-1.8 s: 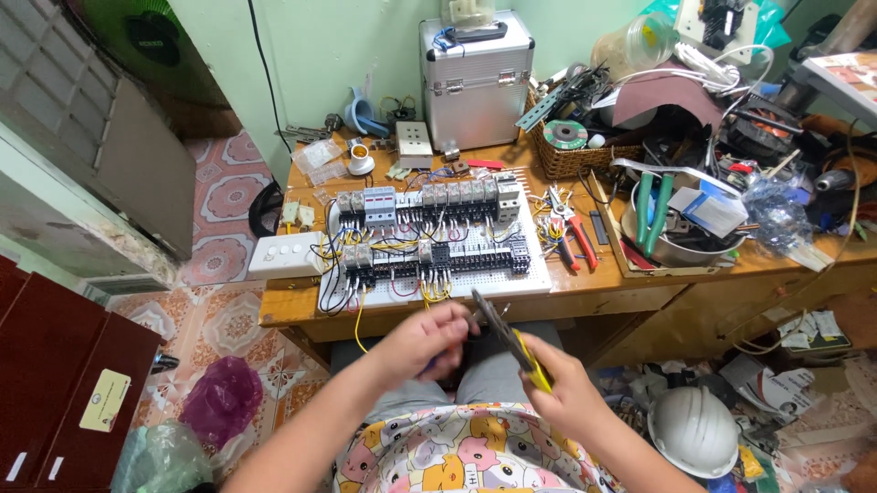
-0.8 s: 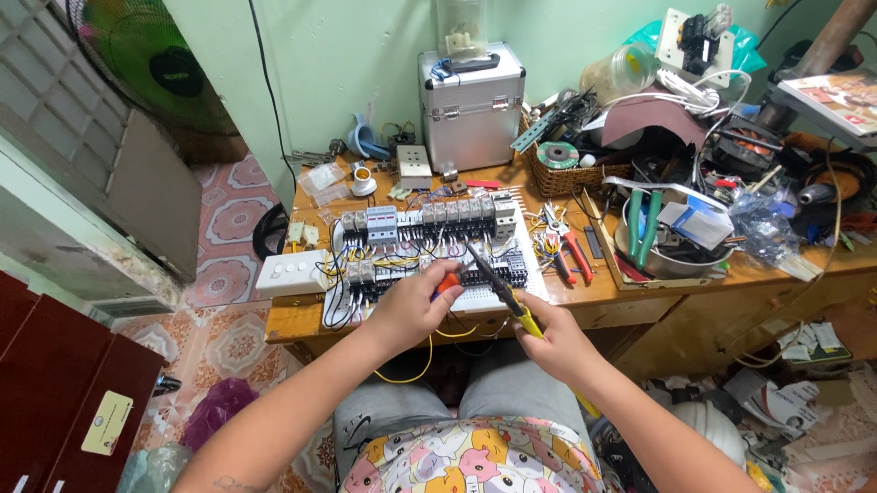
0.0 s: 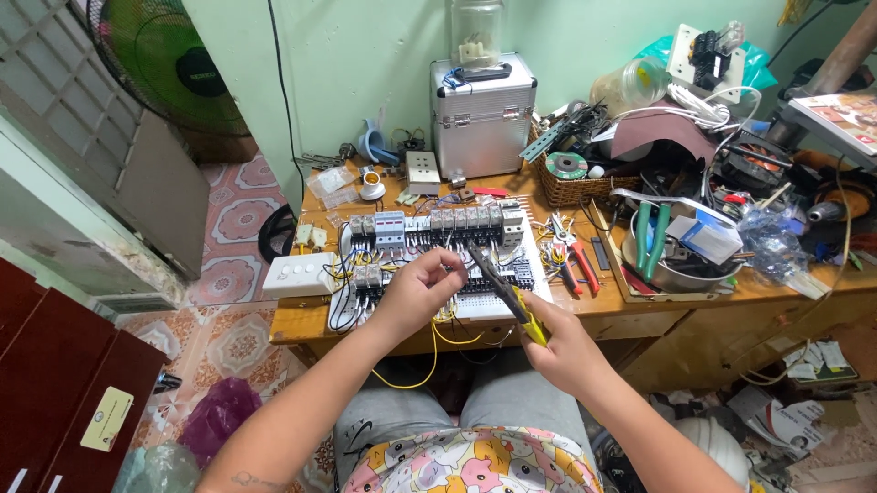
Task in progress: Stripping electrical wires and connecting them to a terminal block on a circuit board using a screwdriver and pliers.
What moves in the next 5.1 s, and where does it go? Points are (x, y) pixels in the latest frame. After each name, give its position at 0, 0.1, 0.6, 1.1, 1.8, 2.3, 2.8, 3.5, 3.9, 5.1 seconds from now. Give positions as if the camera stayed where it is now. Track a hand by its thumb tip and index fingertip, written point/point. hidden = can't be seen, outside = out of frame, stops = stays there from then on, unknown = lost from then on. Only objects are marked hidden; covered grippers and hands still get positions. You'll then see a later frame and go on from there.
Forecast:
yellow-handled crimping pliers: (525, 312) (525, 315) (536, 306) (644, 339) (567, 390) (588, 384) (595, 390) (582, 384) (578, 382) (547, 377)
orange and blue screwdriver: (429, 285) (431, 287) (427, 299) (431, 341) (436, 405) (423, 379) (426, 381) (429, 394) (438, 394) (443, 372)
metal screwdriver shaft: (459, 267) (458, 268) (465, 273) (587, 253) (491, 348) (502, 340) (500, 360) (489, 358) (492, 356) (478, 341)
left hand: (463, 278)/(464, 273) (461, 282)/(461, 275) (451, 296)/(445, 287) (376, 336)/(384, 333) (451, 395)/(460, 389) (448, 380)/(451, 357) (449, 386)/(453, 355) (455, 398)/(458, 365) (462, 397)/(465, 373) (464, 372)/(457, 334)
right hand: (518, 338)/(510, 291) (523, 338)/(514, 291) (536, 328)/(520, 282) (620, 348)/(607, 318) (556, 401)/(545, 364) (576, 398)/(570, 352) (592, 413)/(580, 358) (585, 406)/(558, 350) (575, 400)/(556, 353) (547, 396)/(524, 351)

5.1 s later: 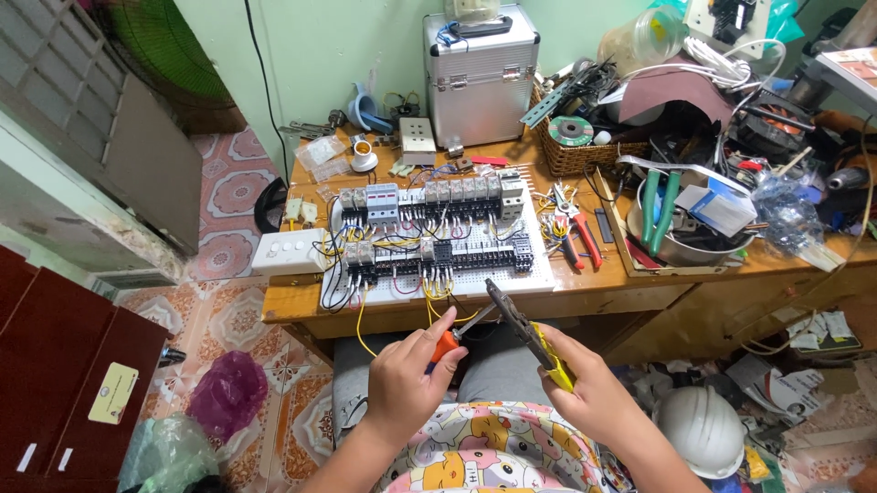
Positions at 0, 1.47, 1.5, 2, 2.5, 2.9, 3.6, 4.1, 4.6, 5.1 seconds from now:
yellow-handled crimping pliers: (547, 356) (591, 226) (590, 226) (585, 213) (588, 220) stops
orange and blue screwdriver: (438, 352) (385, 355) (389, 356) (406, 357) (442, 379) (448, 369) (425, 217) (431, 210) (440, 207) (448, 200)
metal screwdriver shaft: (476, 319) (397, 300) (402, 301) (418, 304) (464, 336) (472, 333) (438, 249) (442, 248) (445, 251) hidden
left hand: (461, 351)/(452, 313) (389, 328)/(401, 311) (395, 330)/(406, 314) (409, 338)/(417, 317) (458, 376)/(459, 355) (455, 370)/(445, 334) (427, 216)/(419, 180) (434, 208)/(436, 175) (450, 209)/(446, 184) (461, 202)/(448, 190)
right hand: (546, 374)/(523, 328) (569, 233)/(586, 207) (570, 229)/(585, 206) (567, 208)/(583, 192) (475, 316)/(463, 332) (486, 314)/(474, 325) (449, 260)/(446, 251) (446, 258)/(446, 253) (449, 256)/(447, 246) (452, 251)/(449, 244)

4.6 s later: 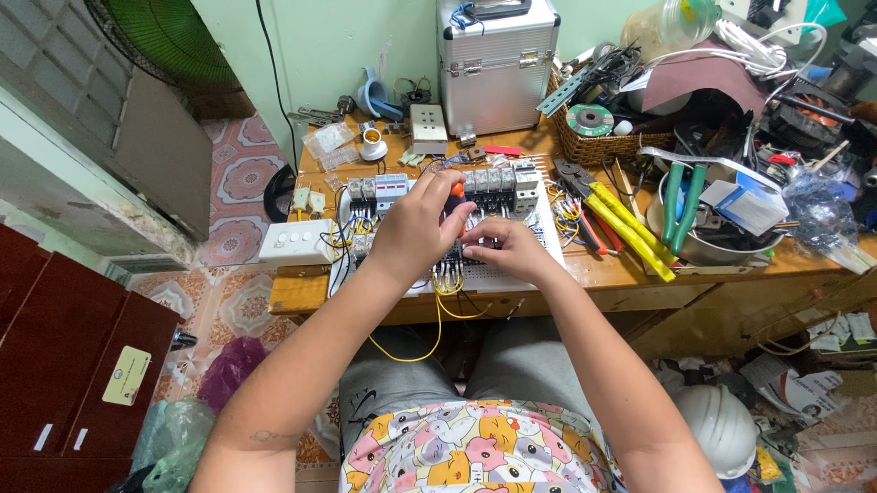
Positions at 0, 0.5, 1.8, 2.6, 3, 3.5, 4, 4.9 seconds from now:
left hand: (466, 204)/(462, 178) (477, 196)/(464, 183) (457, 199)/(468, 175) (465, 207)/(469, 175) (458, 207)/(471, 169) (461, 210)/(472, 161) (463, 201)/(464, 170) (469, 201)/(455, 163)

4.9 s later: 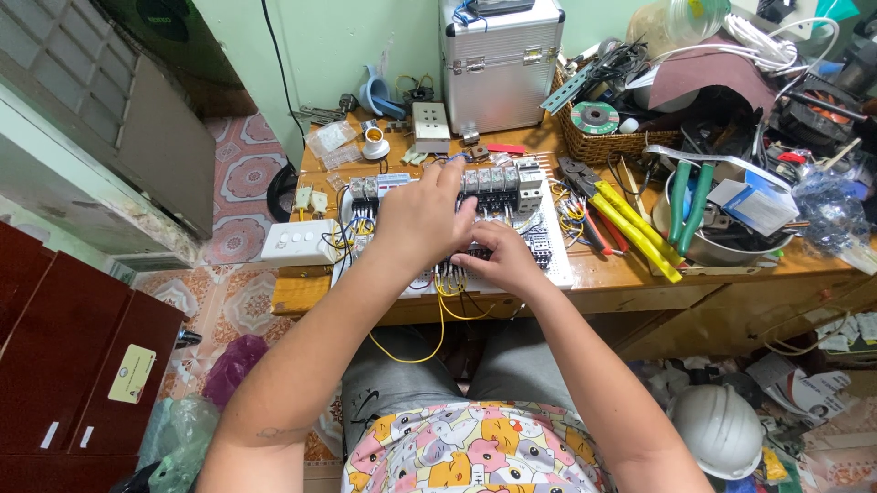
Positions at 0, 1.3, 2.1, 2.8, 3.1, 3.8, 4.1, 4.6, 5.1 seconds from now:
orange and blue screwdriver: hidden (455, 205) (437, 209) hidden hidden hidden hidden hidden hidden
left hand: (471, 201)/(457, 162) (471, 208)/(449, 190) (449, 210)/(443, 174) (477, 213)/(485, 180) (477, 212)/(487, 176) (480, 194)/(452, 173) (483, 198)/(482, 183) (475, 189)/(469, 167) (486, 194)/(472, 166)
right hand: (452, 256)/(457, 249) (461, 251)/(459, 247) (477, 271)/(467, 253) (478, 270)/(466, 252) (479, 273)/(465, 254) (475, 275)/(463, 255) (474, 273)/(464, 255) (477, 272)/(464, 254) (455, 243)/(461, 225)

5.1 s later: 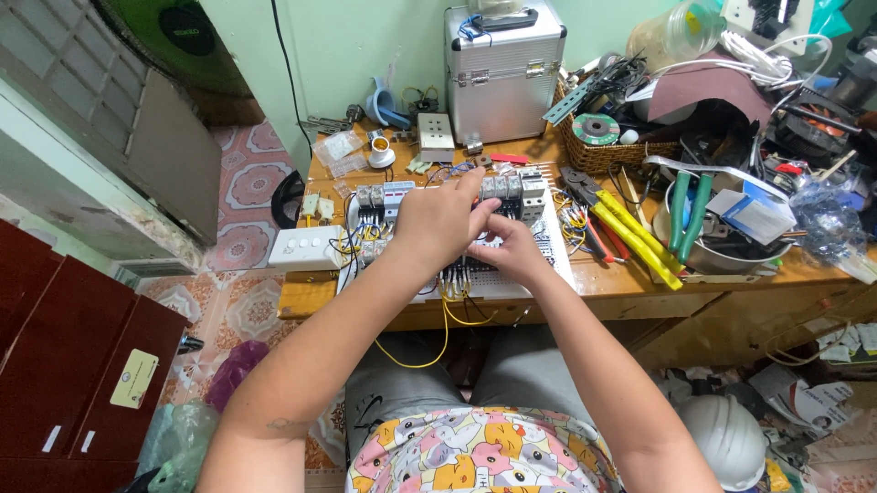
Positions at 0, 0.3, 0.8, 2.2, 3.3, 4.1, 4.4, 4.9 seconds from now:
left hand: (491, 202)/(477, 174) (491, 200)/(497, 160) (478, 203)/(498, 163) (480, 203)/(489, 173) (489, 209)/(479, 168) (478, 218)/(488, 171) (487, 211)/(481, 169) (486, 210)/(486, 182)
right hand: (459, 249)/(466, 233) (461, 249)/(464, 242) (460, 256)/(462, 249) (458, 259)/(459, 251) (459, 260)/(459, 253) (455, 261)/(455, 248) (460, 262)/(458, 254) (464, 262)/(462, 254)

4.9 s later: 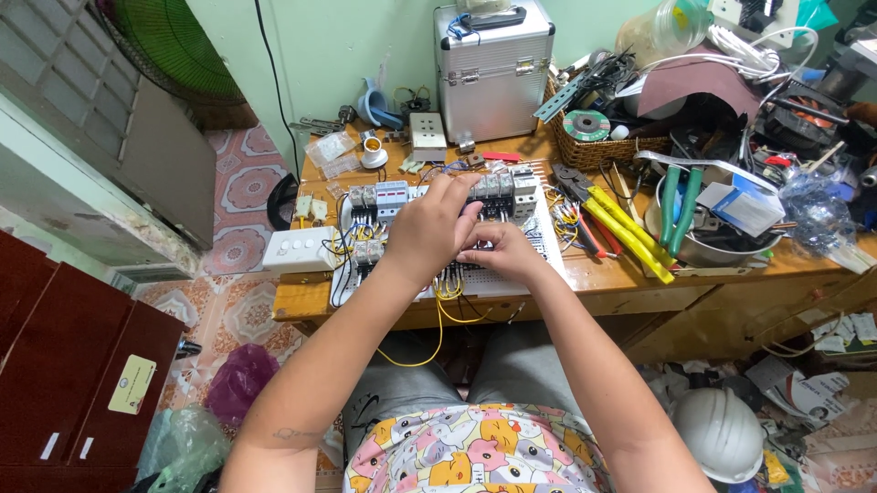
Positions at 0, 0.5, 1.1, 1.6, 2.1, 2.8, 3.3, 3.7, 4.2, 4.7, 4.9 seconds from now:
left hand: (477, 207)/(476, 179) (485, 212)/(489, 185) (485, 202)/(480, 186) (479, 207)/(479, 173) (473, 203)/(487, 154) (496, 210)/(480, 203) (484, 199)/(470, 189) (474, 200)/(465, 184) (475, 200)/(463, 184) (482, 201)/(469, 192) (488, 204)/(473, 167)

